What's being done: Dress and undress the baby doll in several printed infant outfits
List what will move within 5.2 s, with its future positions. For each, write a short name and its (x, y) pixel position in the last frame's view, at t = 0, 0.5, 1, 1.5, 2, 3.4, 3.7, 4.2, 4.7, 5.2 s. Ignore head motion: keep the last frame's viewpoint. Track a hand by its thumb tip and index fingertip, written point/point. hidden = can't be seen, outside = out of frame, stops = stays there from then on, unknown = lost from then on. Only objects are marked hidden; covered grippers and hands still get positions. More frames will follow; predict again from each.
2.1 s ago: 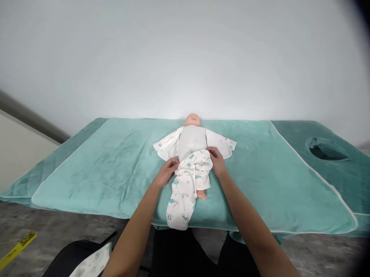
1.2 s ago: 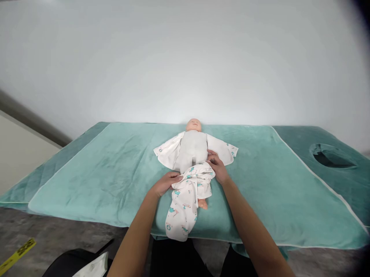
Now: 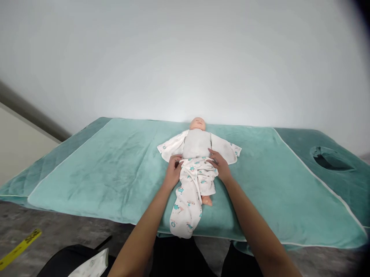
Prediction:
printed white baby pants: (193, 189) (191, 170) (193, 169) (192, 170) (192, 169) (192, 168) (192, 164) (193, 162) (193, 163) (195, 160)
left hand: (184, 161)/(183, 161) (186, 140)/(186, 140) (185, 139)/(185, 140) (184, 148)/(185, 149) (183, 154)/(185, 150) (185, 141)/(187, 140) (183, 133)/(184, 136) (186, 137)/(186, 138) (185, 135)/(185, 134) (179, 156)/(181, 154)
right hand: (208, 160)/(210, 161) (209, 141)/(211, 145) (212, 140)/(213, 144) (210, 149)/(208, 147) (209, 150)/(208, 148) (210, 141)/(208, 141) (209, 133)/(209, 136) (206, 136)/(208, 137) (208, 133)/(209, 133) (208, 190)/(205, 183)

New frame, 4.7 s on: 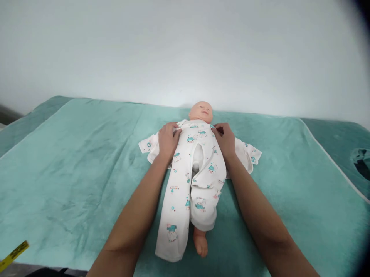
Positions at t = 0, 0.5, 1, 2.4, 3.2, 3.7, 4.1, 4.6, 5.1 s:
printed white baby pants: (190, 173) (196, 194) (198, 236) (193, 180) (207, 187) (210, 183) (211, 194) (207, 220) (207, 220)
printed white baby shirt: (243, 152) (243, 152) (243, 152) (243, 152) (243, 152) (243, 152) (243, 152) (243, 152) (170, 152)
baby doll: (198, 148) (198, 148) (198, 148) (198, 148) (204, 149) (204, 147) (204, 153) (202, 157) (202, 157)
left hand: (179, 129)/(178, 127) (169, 166)/(171, 162) (167, 189)/(171, 184) (175, 139)/(180, 135) (191, 162)/(195, 161) (192, 161)/(195, 153) (183, 178)/(188, 173) (166, 196)/(177, 193) (158, 162)/(155, 160)
right hand: (214, 128)/(216, 127) (213, 229)/(210, 219) outside (219, 139)/(215, 138) unknown

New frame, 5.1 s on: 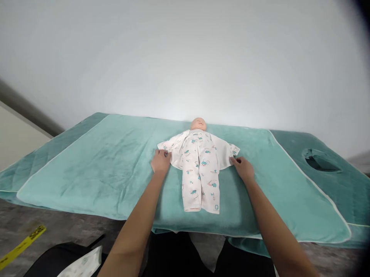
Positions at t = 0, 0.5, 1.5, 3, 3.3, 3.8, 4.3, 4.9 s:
printed white baby shirt: (178, 146) (179, 147) (198, 147) (197, 152) (198, 157) (199, 159) (199, 160) (197, 161)
left hand: (170, 153)/(167, 153) (168, 155)/(166, 150) (197, 159)/(202, 157) (195, 134)/(196, 133) (192, 132)/(191, 134) (188, 129)/(192, 127) (193, 131)/(193, 133) (201, 127)/(201, 128)
right hand: (231, 159)/(234, 163) (226, 140)/(228, 146) (224, 152)/(223, 154) (219, 145)/(217, 147) (196, 132)/(203, 134) (201, 127)/(201, 130) (200, 130)/(200, 132) (205, 128)/(204, 130)

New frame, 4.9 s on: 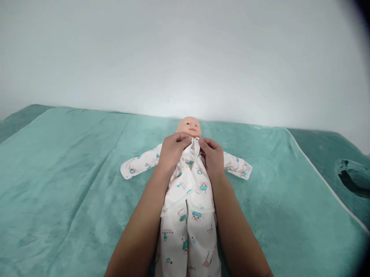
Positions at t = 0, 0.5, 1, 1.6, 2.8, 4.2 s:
left hand: (192, 139)/(193, 141) (192, 139)/(192, 141) (192, 140)/(190, 139) (193, 139)/(193, 136) (188, 153)/(190, 152) (194, 156)/(195, 154)
right hand: (199, 141)/(198, 142) (195, 142)/(194, 142) (195, 143)/(195, 143) (193, 146)/(193, 147) (190, 167)/(194, 163) (196, 153)/(198, 161)

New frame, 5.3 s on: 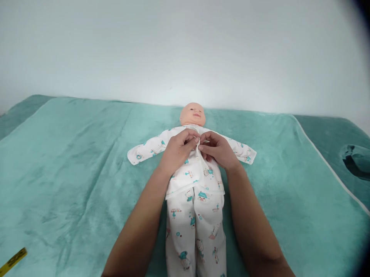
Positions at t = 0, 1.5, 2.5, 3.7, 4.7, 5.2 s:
left hand: (198, 139)/(201, 138) (195, 144)/(199, 137) (194, 157)/(192, 165) (200, 156)/(197, 165) (202, 153)/(196, 164) (201, 158)/(199, 165)
right hand: (198, 148)/(201, 143) (198, 143)/(199, 141) (195, 161)/(204, 162) (200, 154)/(203, 153) (202, 163)/(203, 152) (198, 161)/(202, 153)

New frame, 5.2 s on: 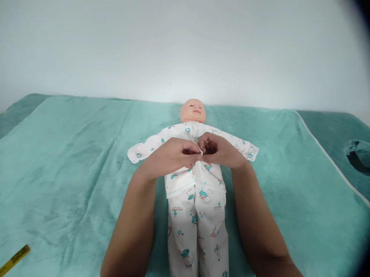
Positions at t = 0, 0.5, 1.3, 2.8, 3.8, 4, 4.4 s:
left hand: (202, 155)/(200, 163) (195, 157)/(191, 167) (197, 156)/(198, 162) (199, 155)/(195, 160) (197, 157)/(194, 167) (194, 158)/(189, 169) (198, 155)/(193, 165)

